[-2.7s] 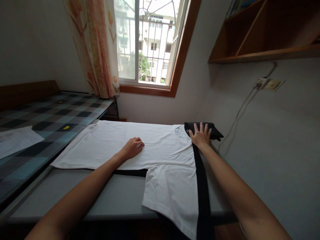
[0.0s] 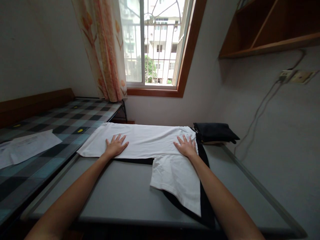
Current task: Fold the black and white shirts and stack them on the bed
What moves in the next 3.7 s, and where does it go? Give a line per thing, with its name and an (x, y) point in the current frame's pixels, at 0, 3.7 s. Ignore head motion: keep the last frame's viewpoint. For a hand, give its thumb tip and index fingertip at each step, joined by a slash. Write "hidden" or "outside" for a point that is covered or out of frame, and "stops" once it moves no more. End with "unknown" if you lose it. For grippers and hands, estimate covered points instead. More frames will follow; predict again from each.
black T-shirt: (203, 180) (205, 187)
left hand: (128, 142)/(126, 135) (114, 118)/(110, 119)

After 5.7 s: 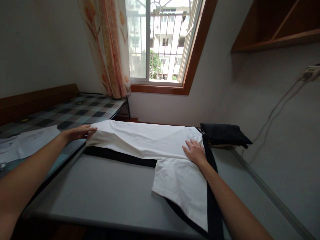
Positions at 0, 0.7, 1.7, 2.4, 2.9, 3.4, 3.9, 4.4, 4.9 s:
left hand: (101, 128)/(98, 131) (90, 139)/(81, 140) (140, 153)/(142, 145) (143, 160)/(144, 160) (143, 158)/(142, 160) (144, 160)/(145, 161) (155, 170)/(163, 169) (159, 168)/(163, 167) (164, 160)/(165, 162)
right hand: (184, 146)/(186, 142) (184, 147)/(186, 141) (179, 150)/(181, 142) (203, 149)/(205, 151) (206, 151)/(208, 152) (204, 150)/(206, 152) (203, 150)/(205, 152) (199, 147)/(199, 146) (191, 149)/(190, 149)

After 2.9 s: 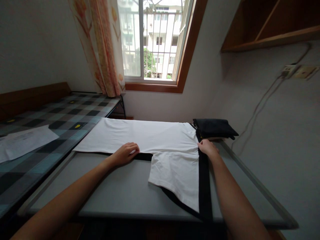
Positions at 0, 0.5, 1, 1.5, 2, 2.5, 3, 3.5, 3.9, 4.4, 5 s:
left hand: (139, 152)/(139, 154) (140, 154)/(141, 155) (151, 163)/(159, 161) (154, 161)/(159, 160) (160, 153)/(161, 155) (164, 157)/(162, 161) (157, 144)/(157, 134) (153, 147)/(154, 134) (154, 142)/(154, 134) (153, 143)/(155, 140) (152, 142)/(153, 140)
right hand: (198, 144)/(200, 145) (197, 143)/(198, 145) (196, 143)/(197, 145) (192, 140)/(192, 139) (185, 143)/(184, 143) (184, 143)/(183, 143) (184, 139)/(184, 138) (185, 140)/(182, 140) (183, 142)/(182, 137) (176, 135)/(177, 134) (185, 138)/(187, 140)

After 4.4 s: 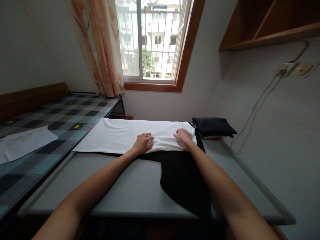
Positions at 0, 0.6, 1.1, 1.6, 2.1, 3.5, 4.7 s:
left hand: (153, 142)/(154, 139) (152, 142)/(152, 139) (151, 141)/(153, 137) (155, 135)/(157, 132) (155, 131)/(158, 132) (153, 148)/(155, 149) (147, 144)/(150, 141)
right hand: (175, 134)/(176, 133) (184, 137)/(186, 139) (186, 142)/(187, 143) (186, 142)/(187, 144) (185, 141)/(187, 143) (191, 136)/(190, 137) (188, 143)/(190, 148)

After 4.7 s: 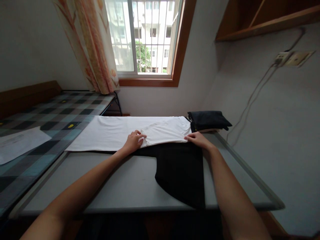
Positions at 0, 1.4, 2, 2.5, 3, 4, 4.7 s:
left hand: (143, 140)/(146, 137) (147, 142)/(150, 141) (149, 144)/(152, 142) (147, 129)/(144, 125) (153, 126)/(158, 126) (148, 138)/(146, 139) (146, 149)/(151, 146)
right hand: (184, 138)/(186, 142) (184, 137)/(185, 140) (184, 138)/(184, 139) (186, 138)/(182, 137) (185, 137)/(182, 135) (184, 133)/(184, 133) (185, 133)/(185, 133)

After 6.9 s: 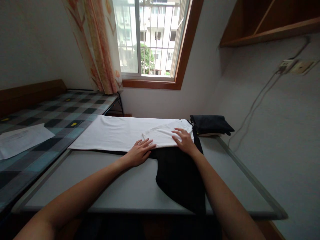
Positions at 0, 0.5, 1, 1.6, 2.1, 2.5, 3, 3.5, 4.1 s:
left hand: (150, 152)/(156, 146) (150, 152)/(154, 144) (150, 153)/(154, 144) (150, 153)/(153, 143) (150, 152)/(153, 143) (150, 152)/(153, 143) (150, 152)/(153, 143) (149, 151)/(150, 143) (149, 147)/(149, 147)
right hand: (173, 136)/(171, 132) (166, 142)/(168, 135) (171, 140)/(174, 134) (169, 142)/(170, 136) (169, 142)/(170, 136) unknown

